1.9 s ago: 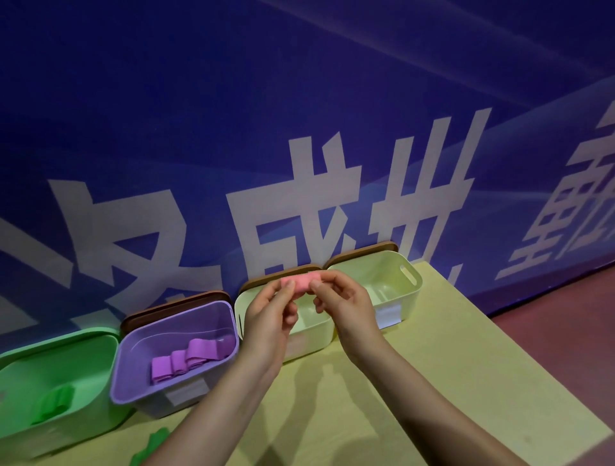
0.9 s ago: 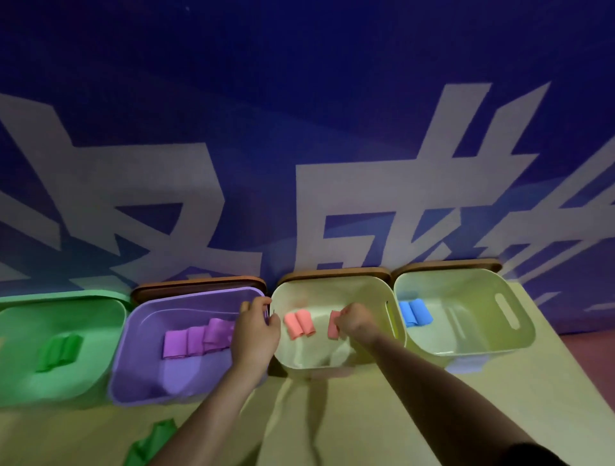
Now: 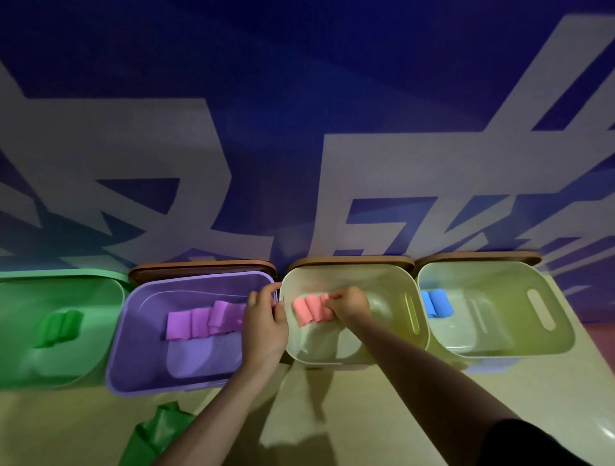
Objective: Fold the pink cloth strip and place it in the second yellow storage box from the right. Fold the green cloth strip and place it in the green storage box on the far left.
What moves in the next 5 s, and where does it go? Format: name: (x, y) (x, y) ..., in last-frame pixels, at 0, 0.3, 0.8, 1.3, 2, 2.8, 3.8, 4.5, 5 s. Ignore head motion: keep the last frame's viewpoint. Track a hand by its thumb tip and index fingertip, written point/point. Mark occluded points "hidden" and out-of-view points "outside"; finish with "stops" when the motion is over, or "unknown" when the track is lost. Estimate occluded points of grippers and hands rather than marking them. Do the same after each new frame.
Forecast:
green cloth strip: (156, 434) (156, 434) (156, 434) (156, 434) (156, 434) (162, 438) (283, 459) outside outside
left hand: (277, 301)/(279, 283) (277, 301)/(280, 284) (265, 309)/(270, 302) (101, 458)/(122, 456) outside (107, 446)/(110, 448) (167, 387)/(182, 376) outside/(404, 442) outside
right hand: (322, 300)/(326, 309) (324, 296)/(332, 310) (336, 288)/(332, 302) (213, 423)/(202, 431) (189, 465)/outside (218, 430)/(212, 433) outside outside outside

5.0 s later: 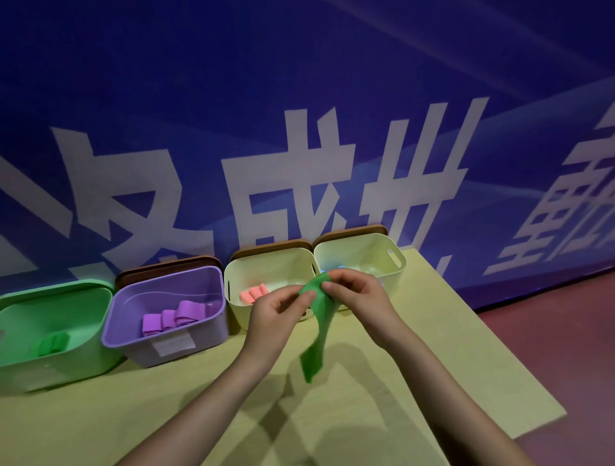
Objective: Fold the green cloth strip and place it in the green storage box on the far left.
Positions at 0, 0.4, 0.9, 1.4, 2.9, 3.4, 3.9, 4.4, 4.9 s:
green cloth strip: (319, 322) (295, 319) (282, 301) (247, 295) (283, 331) (295, 361) (312, 350) (316, 364) (301, 382)
left hand: (309, 291)/(320, 293) (278, 268)/(287, 268) (271, 269)/(281, 275) (212, 239)/(226, 243) (274, 289)/(294, 288) (297, 297)/(313, 305) (312, 310)/(322, 321) (309, 322)/(316, 334) (309, 329)/(301, 343)
right hand: (322, 285)/(316, 284) (297, 273)/(300, 261) (286, 263)/(279, 263) (256, 330)/(256, 332) (288, 288)/(280, 282) (315, 302)/(306, 297) (328, 316)/(323, 311) (329, 323)/(320, 314) (314, 335)/(314, 337)

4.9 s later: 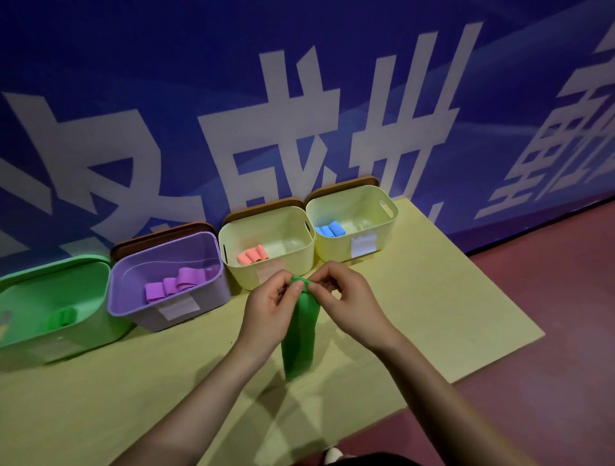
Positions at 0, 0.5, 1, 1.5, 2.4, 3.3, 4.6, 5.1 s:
green cloth strip: (301, 327) (265, 296) (262, 298) (283, 311) (320, 309) (292, 287) (208, 332) (99, 363)
left hand: (304, 279)/(298, 293) (254, 258)/(270, 258) (252, 268)/(265, 264) (282, 261)/(280, 276) (311, 251)/(328, 252) (288, 252)/(298, 259) (205, 293)/(216, 302) (103, 319)/(116, 319)
right hand: (310, 284)/(310, 286) (275, 265)/(271, 263) (264, 266)/(255, 255) (288, 266)/(294, 273) (324, 263)/(319, 257) (297, 255)/(301, 259) (215, 298)/(211, 298) (114, 320)/(102, 319)

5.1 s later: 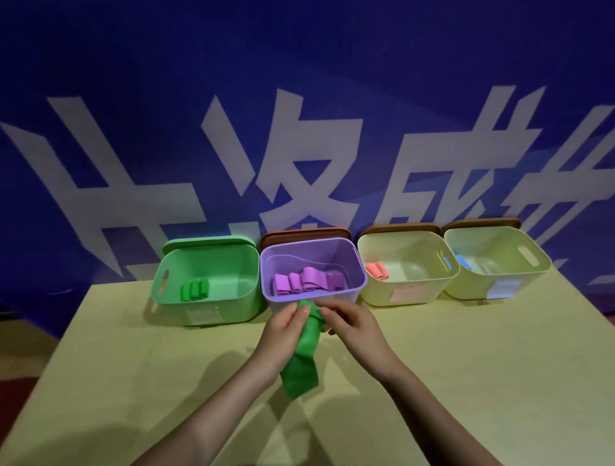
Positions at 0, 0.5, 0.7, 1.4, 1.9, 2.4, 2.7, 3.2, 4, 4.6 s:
green cloth strip: (305, 348) (264, 333) (259, 342) (271, 360) (277, 365) (265, 378) (263, 363) (250, 329) (256, 342) (289, 385)
left hand: (307, 306)/(319, 310) (270, 305)/(277, 313) (274, 312)/(280, 308) (275, 307)/(288, 313) (280, 316)/(295, 319) (250, 323)/(284, 328) (268, 315)/(283, 321) (251, 299)/(263, 302) (262, 314)/(264, 324) (298, 349)/(299, 370)
right hand: (321, 311)/(311, 307) (276, 310)/(278, 315) (276, 315)/(275, 320) (282, 319)/(278, 315) (296, 323)/(294, 345) (284, 338)/(274, 331) (279, 332)/(267, 317) (264, 300)/(253, 305) (273, 320)/(261, 307) (302, 351)/(292, 362)

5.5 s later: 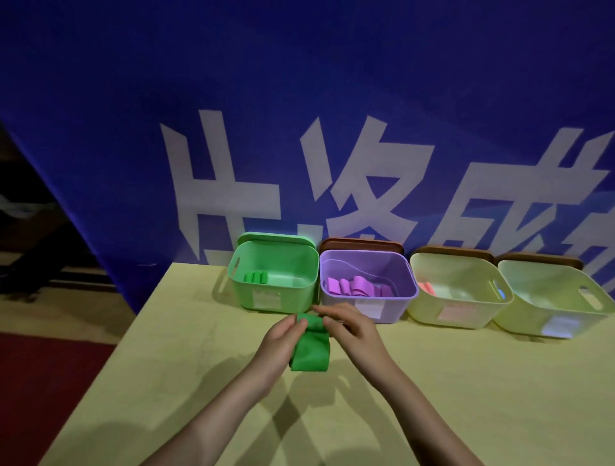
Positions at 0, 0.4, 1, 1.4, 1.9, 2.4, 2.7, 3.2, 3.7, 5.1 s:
green cloth strip: (311, 342) (318, 322) (347, 296) (339, 291) (334, 302) (337, 296) (331, 294) (331, 290) (309, 274) (281, 257)
left hand: (305, 319)/(317, 317) (310, 306)/(321, 311) (343, 286)/(353, 292) (335, 277)/(345, 285) (332, 294)/(340, 294) (335, 295)/(337, 297) (327, 292)/(328, 295) (326, 291)/(331, 288) (302, 272)/(301, 271) (273, 256)/(282, 255)
right hand: (321, 320)/(311, 308) (328, 310)/(323, 307) (356, 290)/(350, 278) (353, 283)/(341, 273) (341, 298)/(332, 287) (345, 299)/(336, 283) (344, 298)/(331, 285) (336, 294)/(336, 293) (314, 281)/(314, 275) (285, 255)/(282, 261)

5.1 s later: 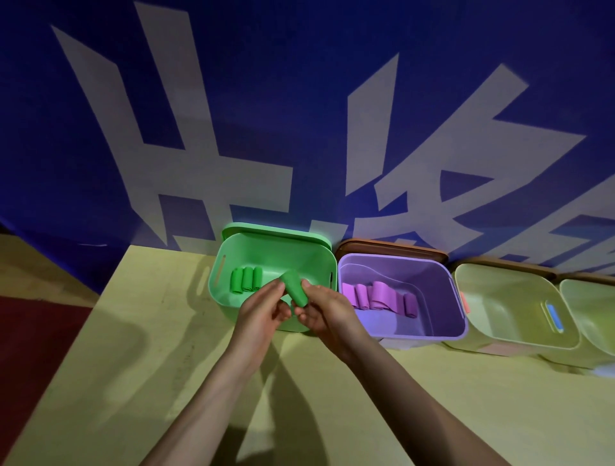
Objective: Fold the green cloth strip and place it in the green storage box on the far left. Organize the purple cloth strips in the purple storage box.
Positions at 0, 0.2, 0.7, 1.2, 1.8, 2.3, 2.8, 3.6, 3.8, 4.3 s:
green cloth strip: (295, 288) (292, 295) (293, 301) (278, 282) (267, 280) stops
purple cloth strip: (409, 305) (409, 305) (409, 305) (409, 305) (409, 305) (409, 305) (409, 305) (394, 304) (392, 304) (424, 285)
left hand: (283, 285)/(296, 284) (285, 286)/(291, 282) (284, 291)/(293, 279) (224, 266)/(217, 257) (226, 269)/(219, 261) (228, 270)/(215, 261) (330, 284)/(331, 267) (351, 287)/(354, 280) (348, 290)/(353, 280) (353, 289)/(357, 278)
right hand: (300, 283)/(297, 295) (298, 287)/(299, 299) (291, 294)/(303, 297) (278, 275)/(281, 282) (268, 275)/(271, 286) (274, 270)/(276, 279) (413, 291)/(405, 302) (405, 296)/(406, 292) (400, 300)/(405, 287) (424, 276)/(425, 285)

